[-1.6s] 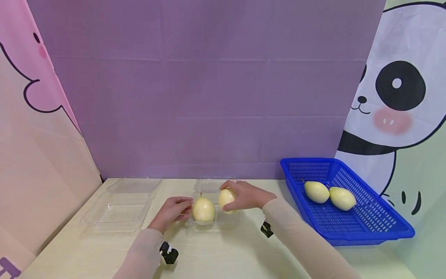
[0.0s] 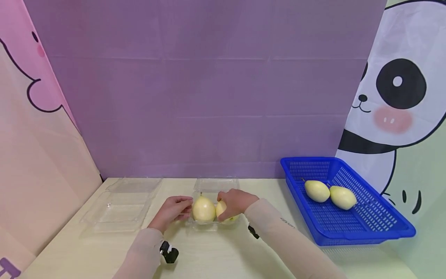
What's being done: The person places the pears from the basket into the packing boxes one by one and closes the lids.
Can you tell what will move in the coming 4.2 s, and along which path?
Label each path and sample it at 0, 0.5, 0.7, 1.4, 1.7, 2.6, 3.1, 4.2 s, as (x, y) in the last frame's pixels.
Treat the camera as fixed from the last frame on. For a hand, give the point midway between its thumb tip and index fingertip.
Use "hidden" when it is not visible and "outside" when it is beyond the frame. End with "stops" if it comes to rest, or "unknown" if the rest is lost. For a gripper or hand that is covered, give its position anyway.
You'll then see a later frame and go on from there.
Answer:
right hand: (214, 210) (212, 209) (213, 207) (223, 190) (229, 186) (233, 186) stops

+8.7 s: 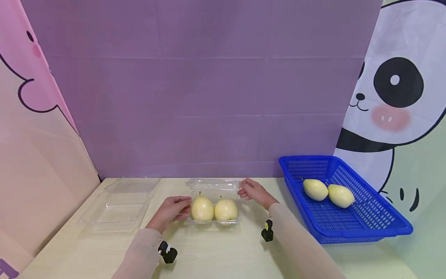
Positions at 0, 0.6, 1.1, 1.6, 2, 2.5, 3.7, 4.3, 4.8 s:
left hand: (186, 199) (186, 199) (185, 199) (186, 198) (184, 198) (181, 199) (183, 211) stops
right hand: (233, 184) (233, 186) (232, 188) (232, 190) (232, 192) stops

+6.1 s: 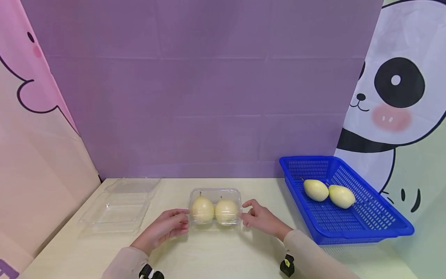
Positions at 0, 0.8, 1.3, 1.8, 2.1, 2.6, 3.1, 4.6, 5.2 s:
left hand: (184, 213) (184, 212) (183, 212) (184, 213) (184, 213) (184, 214) (185, 214) (185, 204) (196, 204)
right hand: (234, 208) (231, 219) stops

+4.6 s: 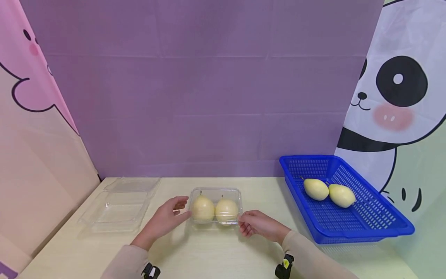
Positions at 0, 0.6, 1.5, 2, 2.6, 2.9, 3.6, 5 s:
yellow pear: (227, 211) (227, 211) (227, 211) (227, 211) (227, 211) (227, 211) (228, 210) (239, 206)
clear plastic clamshell box: (215, 207) (215, 207) (215, 206) (216, 207) (216, 207) (216, 206) (216, 206) (229, 202)
yellow pear: (203, 209) (203, 209) (203, 209) (203, 209) (203, 209) (203, 209) (204, 208) (218, 205)
left hand: (185, 202) (196, 203) (195, 204) (195, 204) (196, 205) (196, 205) (196, 205) (208, 201)
right hand: (231, 220) (231, 220) (237, 208) (232, 201) (219, 204) (219, 207) (220, 208) (232, 204)

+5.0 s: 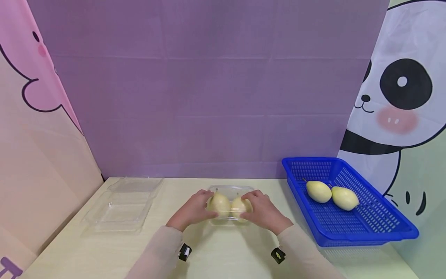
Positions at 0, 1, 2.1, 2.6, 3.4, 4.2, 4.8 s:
yellow pear: (241, 208) (252, 205) (260, 201) (262, 198) (265, 193) (266, 190) (266, 188)
clear plastic clamshell box: (231, 204) (242, 202) (251, 198) (253, 194) (255, 190) (256, 188) (257, 186)
yellow pear: (220, 206) (231, 203) (239, 198) (242, 195) (245, 191) (247, 188) (247, 186)
left hand: (210, 202) (221, 198) (230, 195) (232, 192) (235, 188) (236, 185) (237, 183)
right hand: (234, 206) (245, 202) (254, 199) (256, 194) (258, 188) (260, 186) (260, 184)

